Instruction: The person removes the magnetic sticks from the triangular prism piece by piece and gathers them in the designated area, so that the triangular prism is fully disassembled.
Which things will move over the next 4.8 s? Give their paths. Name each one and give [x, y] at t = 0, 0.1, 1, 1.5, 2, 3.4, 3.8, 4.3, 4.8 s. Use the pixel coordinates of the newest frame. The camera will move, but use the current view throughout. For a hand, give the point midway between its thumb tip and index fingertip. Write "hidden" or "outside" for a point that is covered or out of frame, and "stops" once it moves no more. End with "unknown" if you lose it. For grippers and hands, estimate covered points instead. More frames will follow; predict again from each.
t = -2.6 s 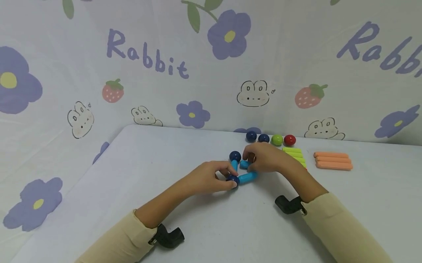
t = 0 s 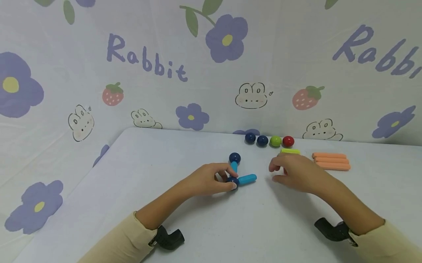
light blue magnetic stick: [247, 180] [247, 180] [254, 199] [282, 201] [296, 195] [298, 190] stops
dark blue magnetic ball: [235, 159] [235, 159] [235, 159] [235, 159] [235, 159] [235, 159] [235, 159] [235, 154] [234, 141]
right hand: [268, 173] [260, 173] [254, 196] [282, 198] [296, 193] [278, 168] [238, 155] [233, 155] [235, 140]

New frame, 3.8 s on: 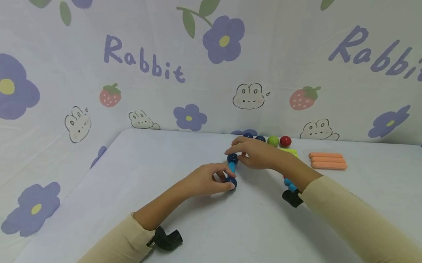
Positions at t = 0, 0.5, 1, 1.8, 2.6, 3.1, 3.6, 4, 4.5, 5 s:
light blue magnetic stick: [231, 167] [231, 167] [231, 167] [231, 167] [232, 168] [241, 173] [244, 181] [249, 190] [277, 192] [299, 197]
dark blue magnetic ball: [232, 159] [233, 154] [232, 141] [232, 137] stops
right hand: [236, 155] [231, 155] [233, 141] [232, 136] [234, 164] [239, 175] [243, 179] [247, 187] [272, 188] [292, 194]

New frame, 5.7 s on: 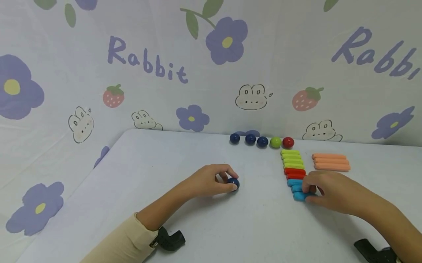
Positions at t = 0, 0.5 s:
dark blue magnetic ball: [233, 184] [226, 155]
left hand: [238, 179] [231, 153]

